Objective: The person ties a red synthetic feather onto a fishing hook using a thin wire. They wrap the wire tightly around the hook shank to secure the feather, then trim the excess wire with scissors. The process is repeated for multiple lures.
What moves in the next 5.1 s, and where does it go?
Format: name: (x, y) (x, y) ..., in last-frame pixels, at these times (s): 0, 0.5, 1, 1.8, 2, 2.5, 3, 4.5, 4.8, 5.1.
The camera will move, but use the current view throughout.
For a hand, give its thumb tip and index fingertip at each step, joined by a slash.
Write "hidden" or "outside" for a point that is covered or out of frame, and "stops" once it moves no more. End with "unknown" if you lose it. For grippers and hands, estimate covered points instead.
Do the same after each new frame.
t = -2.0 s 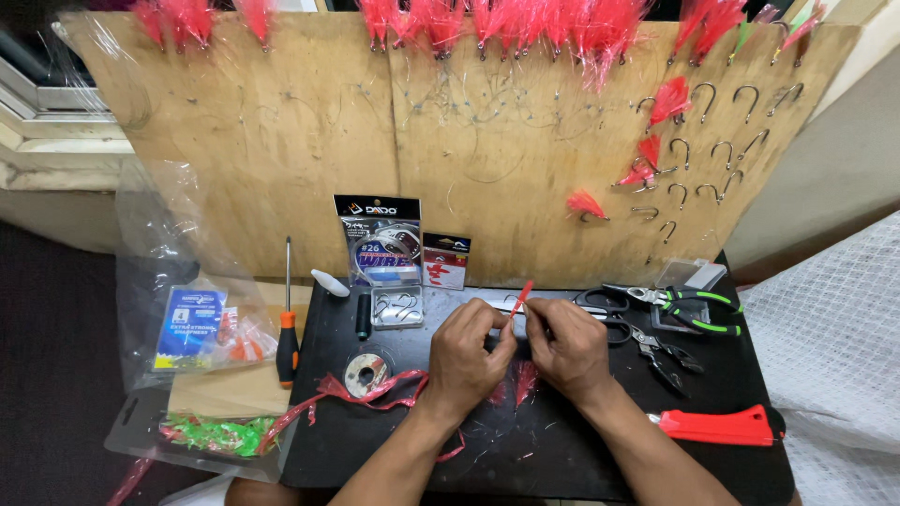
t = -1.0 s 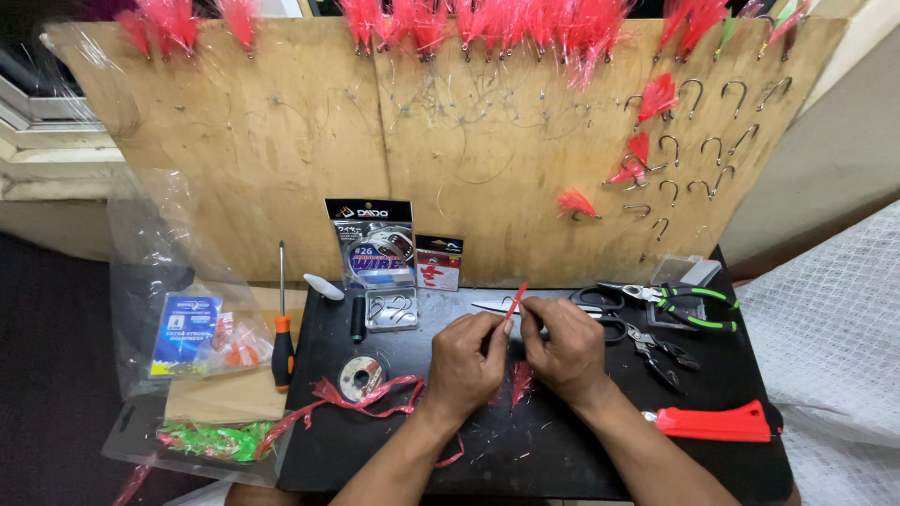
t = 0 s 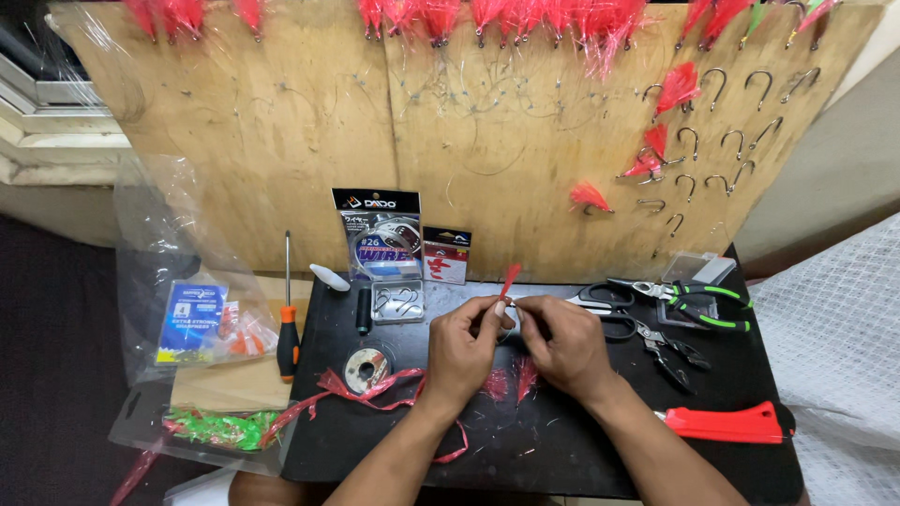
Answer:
left hand: (499, 303)/(511, 303) (499, 306)/(502, 304) (502, 305)/(504, 300) (504, 309)/(509, 309) (506, 313)/(509, 314) (510, 319)/(513, 324) (516, 318)/(517, 316) (501, 302)/(510, 313) (501, 304)/(508, 318) (506, 309)/(512, 320)

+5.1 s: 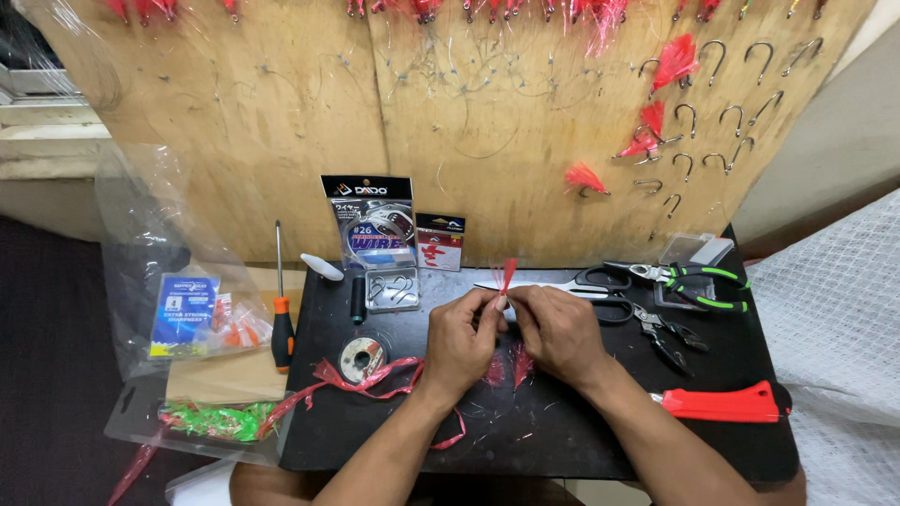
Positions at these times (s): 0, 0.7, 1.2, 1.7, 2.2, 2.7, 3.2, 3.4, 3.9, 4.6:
left hand: (502, 296)/(508, 308) (510, 302)/(518, 313) (495, 291)/(507, 294) (495, 292)/(507, 302) (496, 294)/(506, 306) (499, 299)/(507, 311) (501, 304)/(508, 316) (501, 302)/(509, 316) (516, 316)/(521, 326) (497, 298)/(502, 310)
right hand: (512, 300)/(507, 297) (570, 261)/(566, 255) (534, 285)/(534, 278) (518, 301)/(512, 295) (519, 302)/(511, 297) (518, 303)/(512, 298) (516, 305)/(509, 303) (515, 302)/(510, 300) (570, 263)/(566, 255) (515, 306)/(512, 298)

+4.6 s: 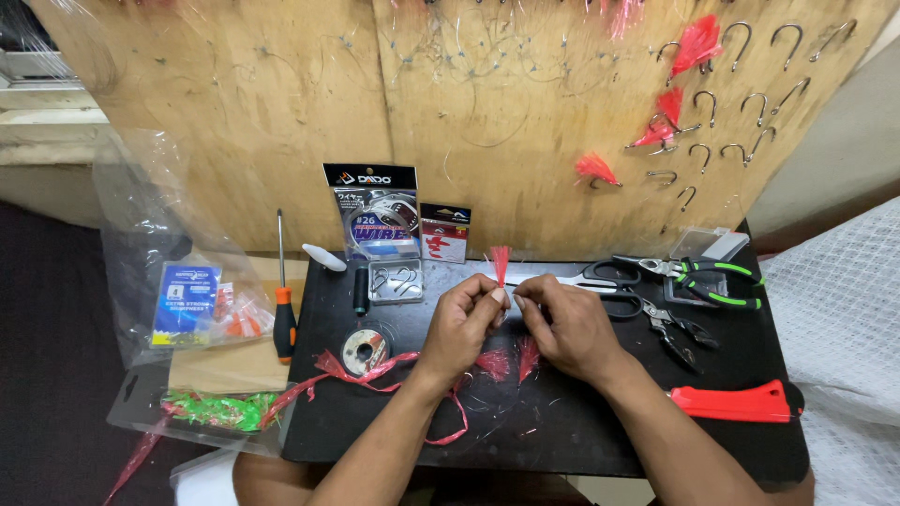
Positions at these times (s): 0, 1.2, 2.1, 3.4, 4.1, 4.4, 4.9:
red synthetic fiber tuft: (501, 266) (512, 274) (525, 283) (507, 270) (528, 290) (500, 266) (494, 263)
thin metal needle: (510, 284) hidden hidden hidden hidden (527, 267) (510, 283)
left hand: (502, 292)/(508, 304) (513, 301)/(516, 314) (524, 310)/(520, 325) (511, 296)/(507, 308) (525, 316)/(521, 326) (504, 295)/(510, 310) (502, 288)/(509, 301)
right hand: (521, 301)/(518, 292) (522, 293)/(522, 289) (561, 262)/(561, 256) (520, 299)/(515, 294) (563, 259)/(561, 254) (547, 277)/(536, 267) (522, 290)/(519, 286)

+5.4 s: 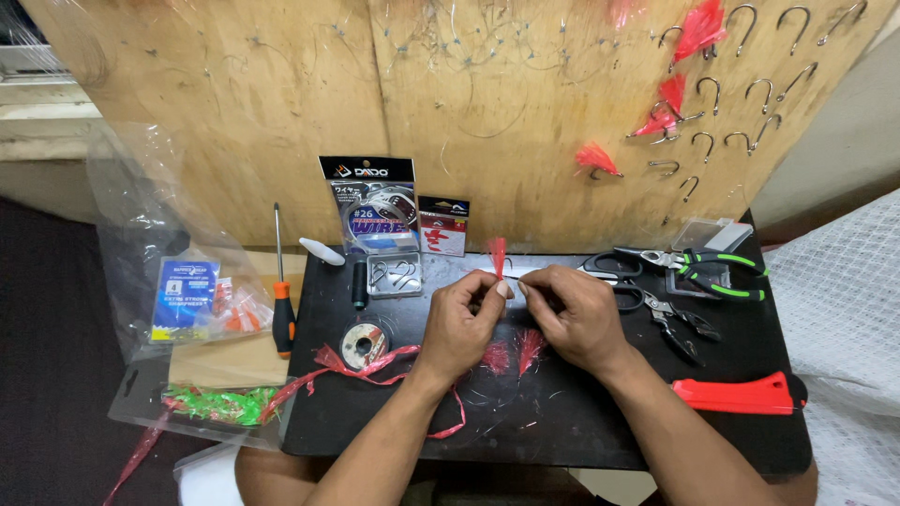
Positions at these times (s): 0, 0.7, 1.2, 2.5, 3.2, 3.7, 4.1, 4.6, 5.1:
red synthetic fiber tuft: (498, 257) (510, 264) (523, 275) (499, 266) (511, 267) (528, 271) (508, 259) stops
left hand: (503, 284)/(509, 300) (514, 291)/(514, 306) (521, 304)/(516, 314) (508, 292)/(501, 305) (519, 291)/(521, 297) (521, 298)/(521, 303) (511, 290)/(510, 296) stops
right hand: (521, 287)/(518, 282) (522, 282)/(520, 283) (562, 253)/(563, 255) (518, 293)/(515, 291) (524, 286)/(521, 281) (537, 273)/(536, 266) (532, 284)/(531, 282) (518, 290)/(515, 287) (518, 291)/(514, 289)

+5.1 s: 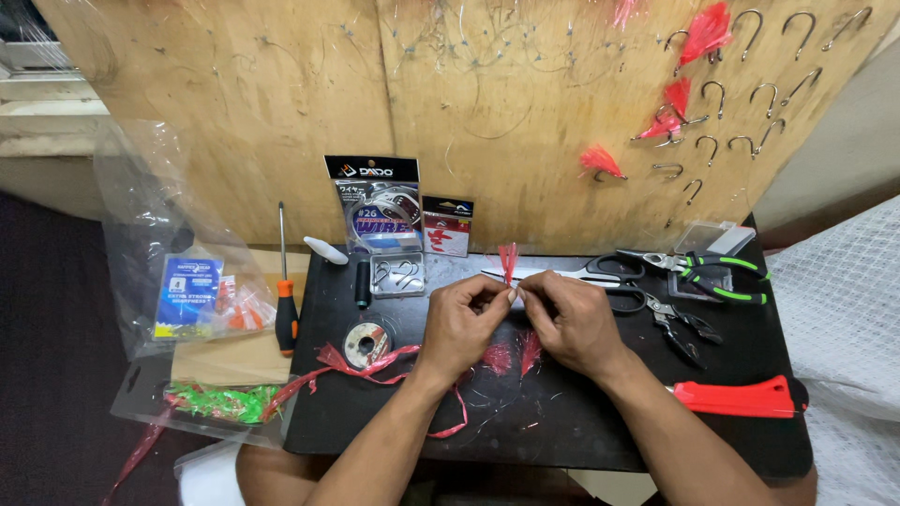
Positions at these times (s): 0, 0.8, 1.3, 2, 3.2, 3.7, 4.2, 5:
red synthetic fiber tuft: (508, 264) (517, 267) (519, 269) (530, 276) (513, 266) (530, 275) (508, 259) (507, 261)
thin metal needle: hidden hidden hidden hidden hidden hidden (543, 257) (514, 279)
right hand: (520, 293)/(517, 291) (525, 288)/(519, 286) (522, 292)/(519, 286) (554, 268)/(552, 263) (524, 292)/(521, 290) (550, 270)/(550, 267) (561, 266)/(556, 259) (519, 291)/(516, 289)

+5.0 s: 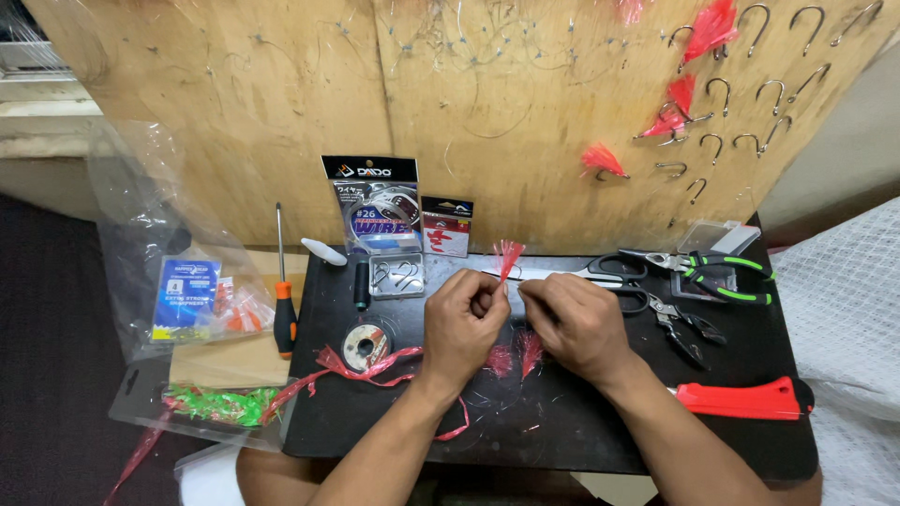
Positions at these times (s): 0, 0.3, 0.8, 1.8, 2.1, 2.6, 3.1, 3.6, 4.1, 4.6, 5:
red synthetic fiber tuft: (508, 261) (511, 263) (510, 264) (517, 267) (522, 270) (528, 276) (518, 265) (524, 267) (514, 263) stops
left hand: (505, 287)/(500, 295) (506, 289)/(500, 299) (509, 290)/(503, 299) (508, 298)/(501, 310) (511, 300)/(503, 315) (519, 308)/(510, 319) (508, 295)/(501, 307) (516, 293)/(521, 304) (509, 286)/(518, 291) stops
right hand: (520, 292)/(517, 290) (517, 297)/(517, 293) (516, 296)/(518, 293) (518, 297)/(520, 296) (521, 289)/(522, 287) (541, 275)/(541, 274) (538, 280)/(538, 277) (530, 282)/(532, 280) (524, 290)/(522, 289) (527, 287)/(523, 285) (529, 285)/(527, 282)

